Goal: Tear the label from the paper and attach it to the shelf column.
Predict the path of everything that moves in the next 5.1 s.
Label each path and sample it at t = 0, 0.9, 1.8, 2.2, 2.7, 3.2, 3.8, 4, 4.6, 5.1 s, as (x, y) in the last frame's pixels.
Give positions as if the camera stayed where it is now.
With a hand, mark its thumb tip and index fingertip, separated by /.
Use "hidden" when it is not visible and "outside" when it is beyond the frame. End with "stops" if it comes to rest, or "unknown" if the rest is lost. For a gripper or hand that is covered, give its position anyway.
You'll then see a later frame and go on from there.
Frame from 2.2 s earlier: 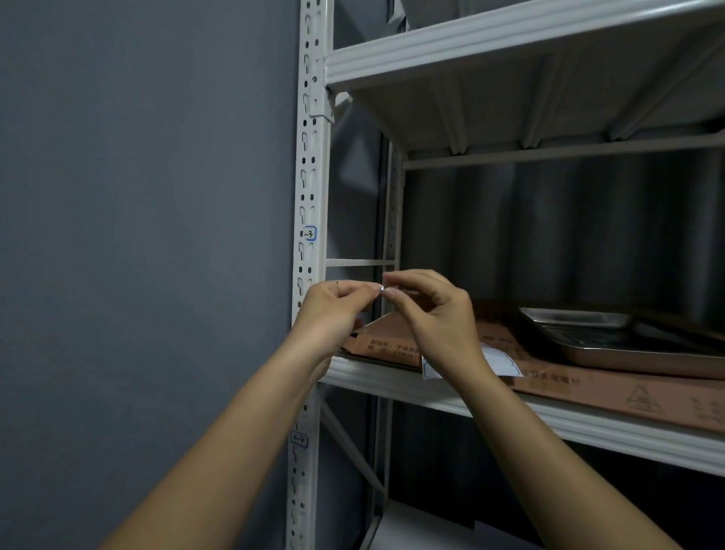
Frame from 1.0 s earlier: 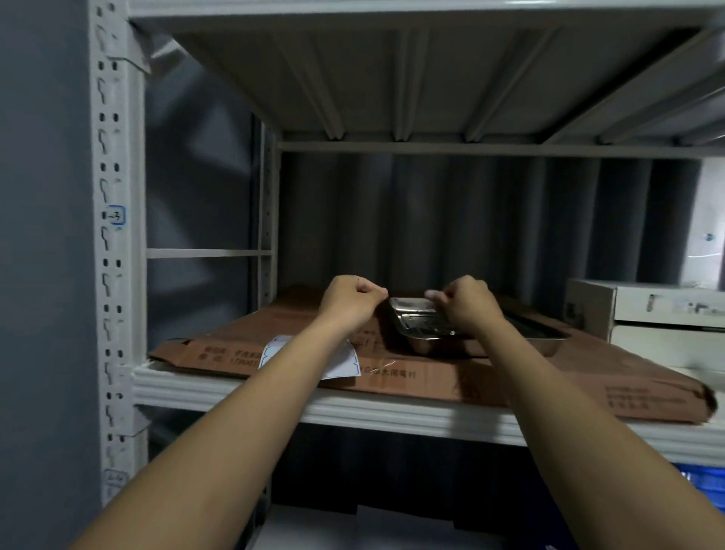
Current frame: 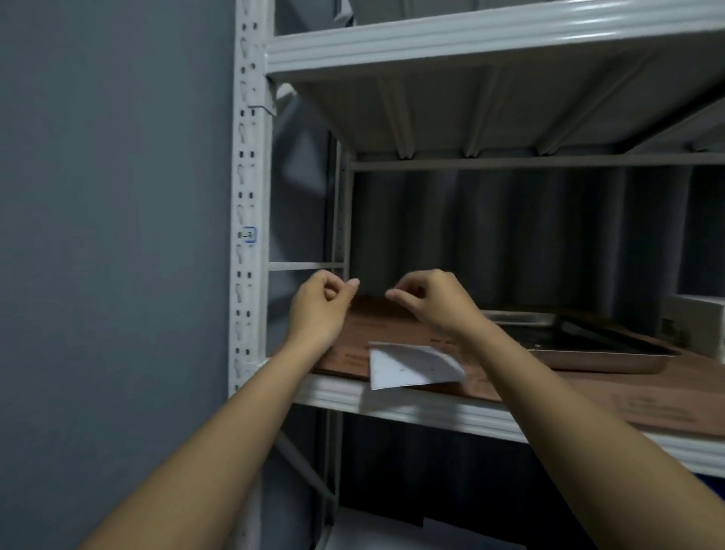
left hand: (355, 278)/(345, 291) (227, 239)/(231, 226) (245, 232)/(242, 230) (245, 232)/(239, 225) (245, 233)/(242, 228) (243, 235)/(240, 229) (244, 234)/(241, 235) (243, 233)/(240, 225) (242, 233)/(242, 225) (242, 232)/(224, 225)
right hand: (391, 295)/(392, 295) (253, 240)/(255, 208) (254, 239)/(269, 209) stops

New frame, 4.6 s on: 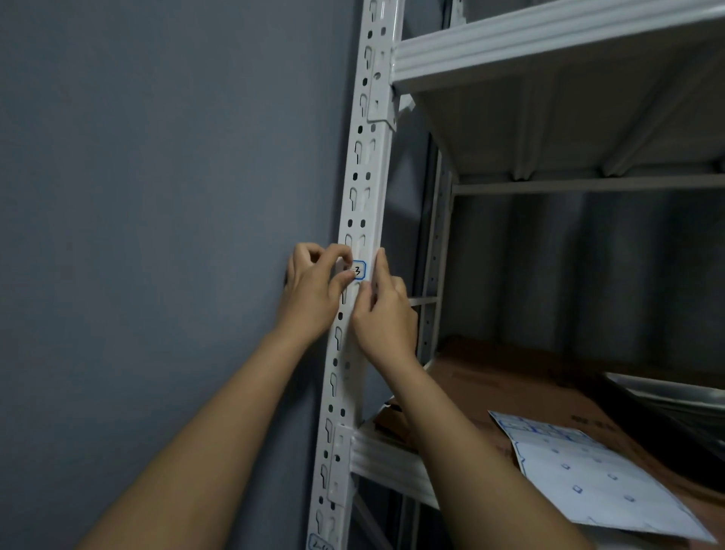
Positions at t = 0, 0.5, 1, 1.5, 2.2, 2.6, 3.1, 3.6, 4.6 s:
left hand: (349, 268)/(349, 259) (349, 267)/(330, 259) (346, 263)/(340, 269) (346, 260)/(338, 266) (336, 261)/(330, 258) (345, 267)/(337, 270) (345, 268)/(341, 268) (346, 271)/(342, 268) (343, 265)/(337, 268)

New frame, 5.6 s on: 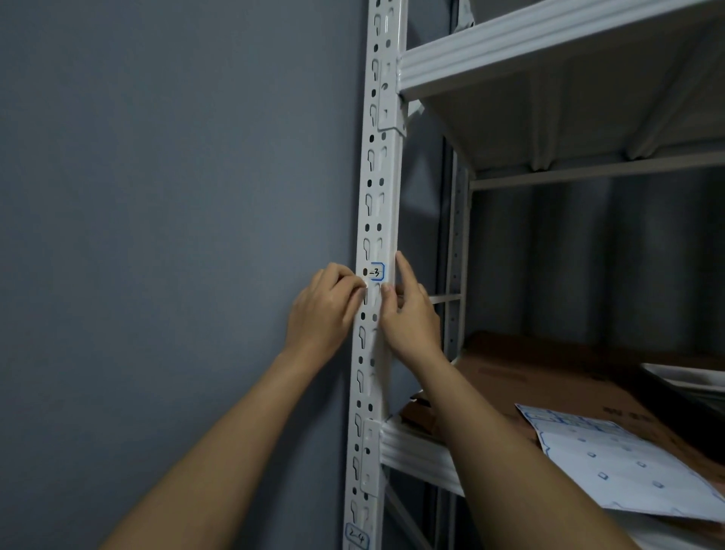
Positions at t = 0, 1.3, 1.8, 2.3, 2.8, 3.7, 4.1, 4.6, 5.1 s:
small torn label scrap: hidden (382, 290) (387, 304) (399, 375) (399, 403) (423, 404) (469, 396) (634, 387) hidden
left hand: (363, 286)/(359, 288) (377, 287)/(381, 290) (380, 298)/(385, 301) (383, 345)/(394, 376) (396, 379)/(401, 397) (421, 394)/(433, 405) (463, 382)/(480, 395) (630, 371)/(648, 383) outside
right hand: (386, 280)/(398, 246) (391, 299)/(384, 288) (392, 308)/(389, 303) (421, 386)/(412, 366) (418, 408)/(415, 400) (430, 400)/(427, 395) (477, 404)/(468, 385) (648, 382)/(641, 385) outside

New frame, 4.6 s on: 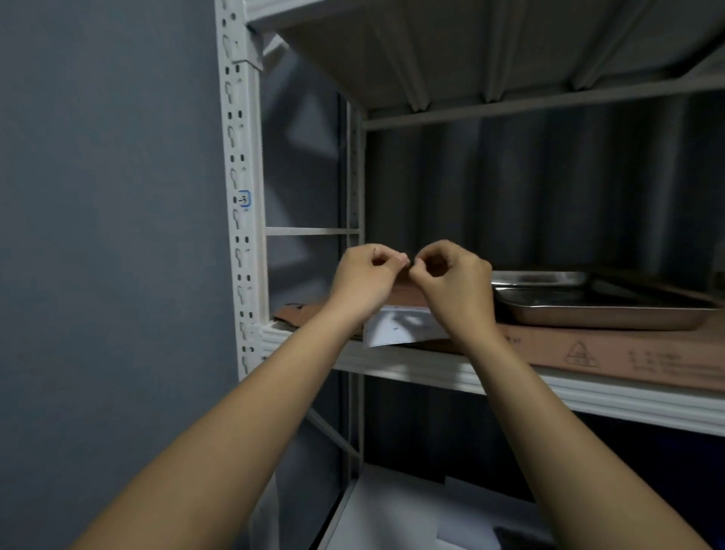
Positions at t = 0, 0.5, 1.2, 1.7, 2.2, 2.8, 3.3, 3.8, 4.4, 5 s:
left hand: (404, 252)/(413, 259) (485, 241)/(490, 251) (503, 235)/(504, 258) (420, 254)/(425, 243) (246, 224)/(242, 211) (222, 203)/(226, 201) (229, 197)/(233, 196) (230, 194)/(232, 198) (230, 197)/(227, 198) (228, 208)/(237, 200)
right hand: (417, 260)/(414, 263) (532, 267)/(530, 263) (524, 270)/(524, 271) (468, 251)/(462, 235) (270, 206)/(272, 192) (250, 204)/(265, 171) stops

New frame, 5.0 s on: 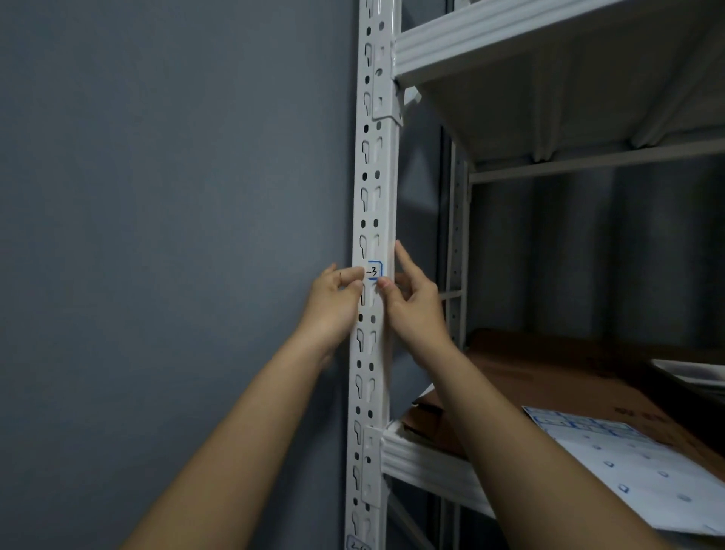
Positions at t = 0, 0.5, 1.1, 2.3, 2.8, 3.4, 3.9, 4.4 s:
left hand: (356, 282)/(362, 271) (359, 275)/(368, 270) (364, 274)/(364, 271) (341, 265)/(343, 270) (356, 266)/(356, 257) (355, 260)/(354, 243) (363, 269)/(362, 265) (364, 269)/(364, 268)

